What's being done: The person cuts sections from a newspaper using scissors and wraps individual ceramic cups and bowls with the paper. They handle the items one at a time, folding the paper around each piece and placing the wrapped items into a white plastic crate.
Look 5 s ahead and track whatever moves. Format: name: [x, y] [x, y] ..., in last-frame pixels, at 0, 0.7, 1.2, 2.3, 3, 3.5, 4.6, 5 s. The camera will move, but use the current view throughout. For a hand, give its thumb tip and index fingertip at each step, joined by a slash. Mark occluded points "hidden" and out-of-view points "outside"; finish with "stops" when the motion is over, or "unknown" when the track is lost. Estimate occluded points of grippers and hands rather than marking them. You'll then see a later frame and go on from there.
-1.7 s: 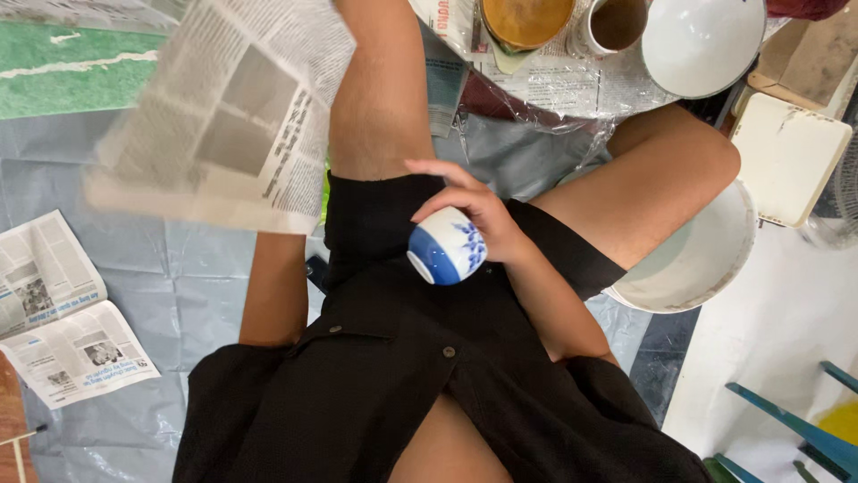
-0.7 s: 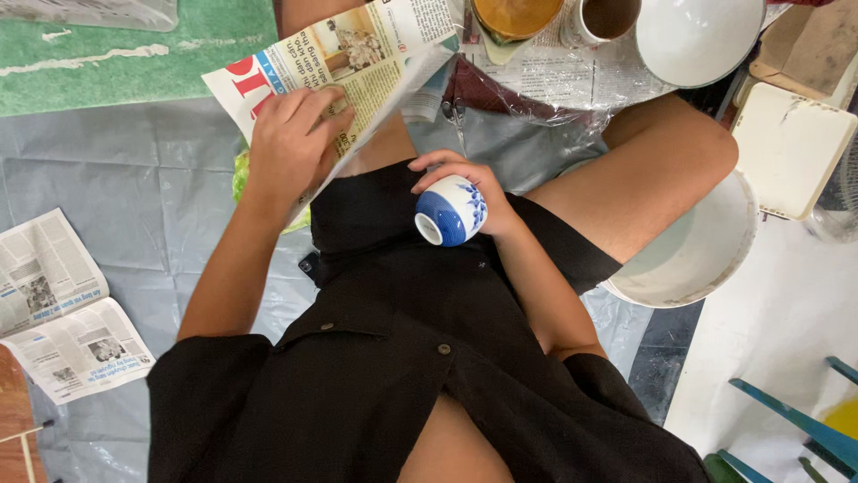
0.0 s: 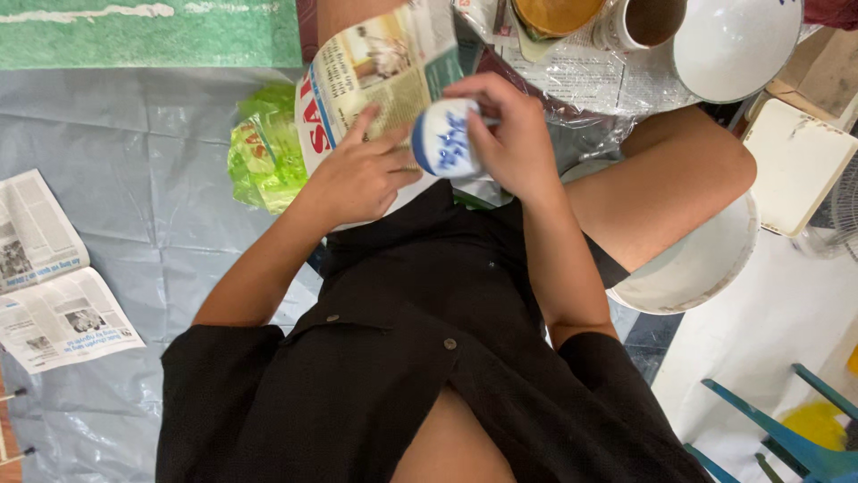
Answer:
blue and white ceramic cup: [449, 138] [393, 118] [386, 119] [382, 113] [379, 107] [378, 100] [383, 106] [379, 99]
cut newspaper piece with red lettering: [375, 97] [354, 125] [344, 120] [392, 117] [382, 129] [384, 120] [395, 106] [396, 105]
left hand: [392, 189]/[415, 177] [292, 111]/[293, 102] [277, 98]/[272, 85] [353, 161]/[368, 131] [293, 158]/[311, 125] [338, 174]/[355, 164] [375, 162]/[372, 129] [380, 136]/[371, 123]
right hand: [459, 109]/[448, 89] [400, 95]/[391, 73] [379, 155]/[363, 60] [375, 153]/[366, 109] [377, 151]/[359, 125] [380, 148]/[358, 124] [416, 183]/[413, 118] [428, 184]/[433, 174]

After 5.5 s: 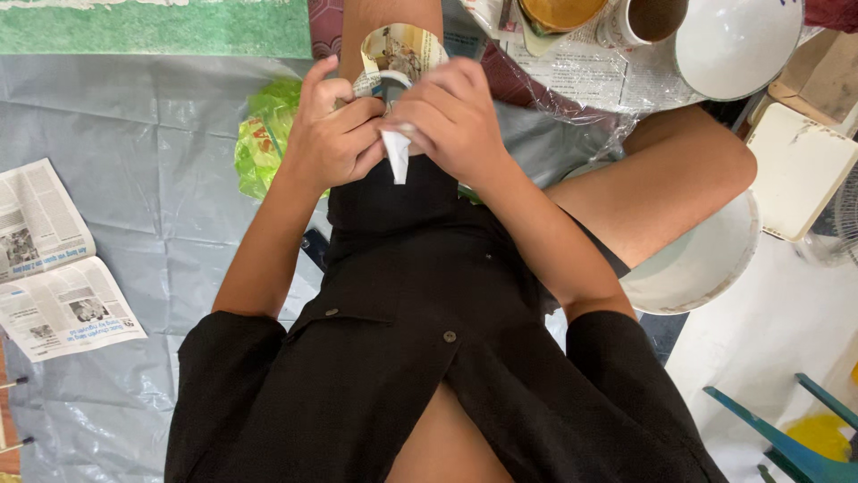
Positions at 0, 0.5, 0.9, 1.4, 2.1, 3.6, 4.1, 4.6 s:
cut newspaper piece with red lettering: [398, 87] [380, 103] [398, 93] [399, 93] [384, 93] hidden hidden hidden
left hand: [385, 140]/[378, 128] [410, 171]/[382, 138] [389, 138]/[385, 128] [376, 131]/[390, 126] [361, 148]/[367, 135] outside outside outside
right hand: [391, 127]/[400, 111] [384, 107]/outside [432, 83]/[450, 18] [424, 70]/[424, 69] [405, 156]/[383, 135] unknown

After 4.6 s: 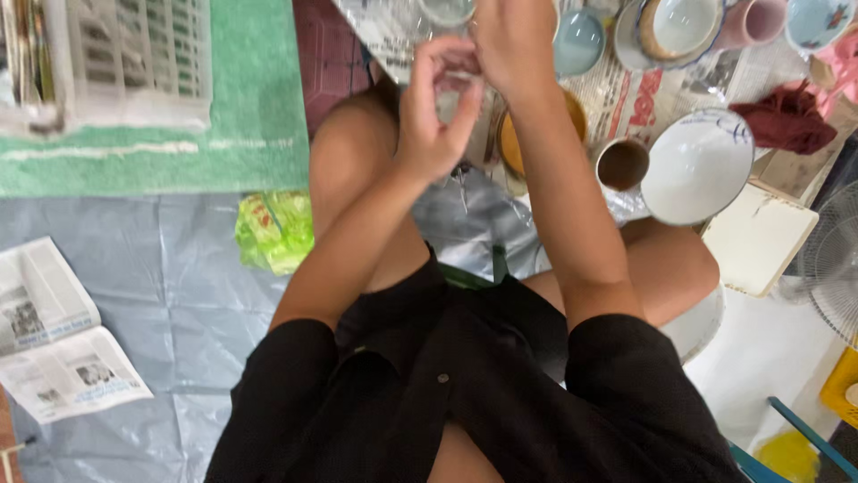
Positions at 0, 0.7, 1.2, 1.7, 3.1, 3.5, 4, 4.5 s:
large folded newspaper with blue panels: hidden hidden hidden [441, 218] [479, 333] [478, 357] [537, 320] [480, 266]
left hand: [479, 87]/[469, 41] [488, 156]/[497, 143] [485, 160]/[493, 136] [491, 174]/[494, 163] [576, 378]/[578, 371] [547, 389]/[549, 383] [396, 295]/[387, 281] [248, 161]/[269, 156]
right hand: outside [430, 208]/[434, 204] [422, 198]/[432, 196] [466, 231]/[475, 227] [562, 391]/[573, 360] [591, 369]/[563, 362] [735, 338]/[706, 316] [805, 172]/[774, 180]

